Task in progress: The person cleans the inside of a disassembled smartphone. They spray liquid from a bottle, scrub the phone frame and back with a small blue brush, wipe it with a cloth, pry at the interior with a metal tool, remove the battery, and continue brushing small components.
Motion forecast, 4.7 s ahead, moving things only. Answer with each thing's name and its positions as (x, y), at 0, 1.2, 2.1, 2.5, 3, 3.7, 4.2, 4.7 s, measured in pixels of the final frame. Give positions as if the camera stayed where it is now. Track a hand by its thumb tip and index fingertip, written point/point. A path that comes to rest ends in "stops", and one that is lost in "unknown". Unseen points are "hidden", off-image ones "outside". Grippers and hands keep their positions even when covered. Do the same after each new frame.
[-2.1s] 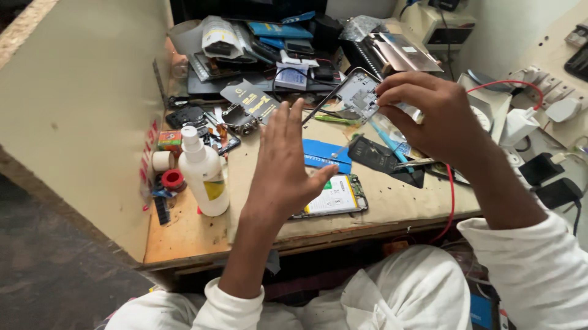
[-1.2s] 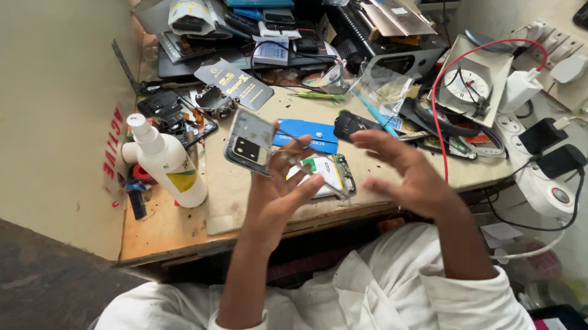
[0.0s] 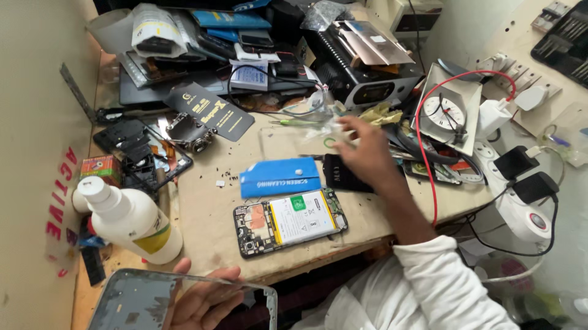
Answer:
gray phone back frame: (184, 310) (169, 326) outside (157, 323) (328, 143) (339, 157) stops
small blue brush: (361, 129) (361, 129) (361, 129) (361, 129) (361, 129) (367, 111) (371, 100) (308, 255)
small black phone speaker module: hidden hidden (326, 158) (325, 144) (388, 123) (295, 165) (256, 251) (267, 254)
clear plastic phone cover: (301, 139) (317, 138) stops
left hand: (156, 305)/(183, 263) (147, 327)/(182, 268) outside/(165, 282) outside/(173, 273) (336, 146)/(339, 154) (294, 160)/(299, 160) (248, 249)/(249, 242) (258, 260)/(266, 241)
right hand: (335, 144)/(339, 123) (348, 150)/(372, 147) (327, 167)/(320, 155) (331, 148)/(330, 141) (391, 136)/(392, 122) (350, 147)/(353, 136) (366, 116)/(376, 119) (339, 281)/(324, 252)

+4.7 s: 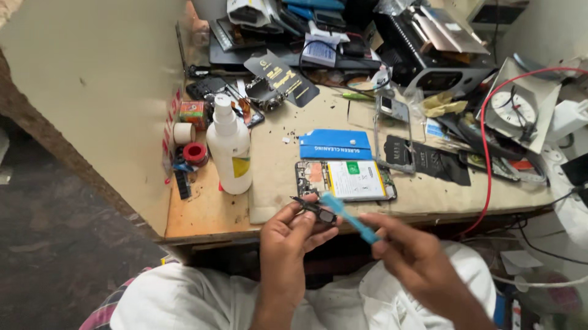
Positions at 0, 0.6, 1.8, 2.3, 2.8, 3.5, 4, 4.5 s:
small blue brush: (353, 220) (349, 248) (377, 250) (408, 250) (380, 254) (412, 284) (398, 278) (372, 292)
small black phone speaker module: (317, 211) (317, 224) (354, 271) (347, 262) (356, 274) (359, 288) (359, 264) (353, 248)
left hand: (309, 214)/(317, 200) (329, 236)/(332, 212) (349, 269)/(360, 251) (342, 264)/(349, 246) (350, 276)/(353, 254) (352, 300)/(364, 266) (348, 271)/(352, 227) (351, 252)/(359, 220)
right hand: (377, 250)/(366, 223) (383, 283)/(367, 251) (420, 288)/(401, 258) (442, 291)/(422, 260) (434, 302)/(402, 266) (468, 300)/(438, 276) (446, 316)/(417, 285) (422, 318)/(402, 290)

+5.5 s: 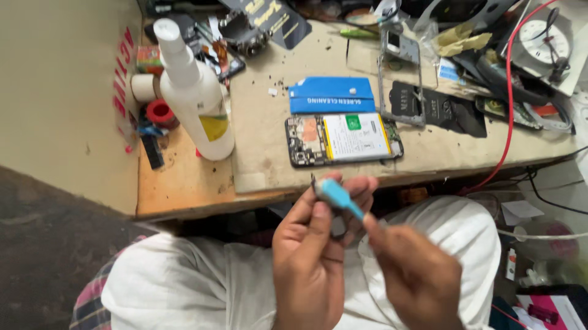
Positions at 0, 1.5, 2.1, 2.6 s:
small blue brush: (346, 204) (318, 234) (321, 226) (323, 223)
small black phone speaker module: (323, 202) (296, 198) (292, 219) (303, 222)
left hand: (318, 203)/(338, 177) (282, 208)/(309, 181) (254, 185)/(288, 205) (279, 196)/(324, 171)
right hand: (373, 248)/(371, 223) (341, 255)/(335, 237) (343, 271)/(340, 244) (348, 274)/(340, 250)

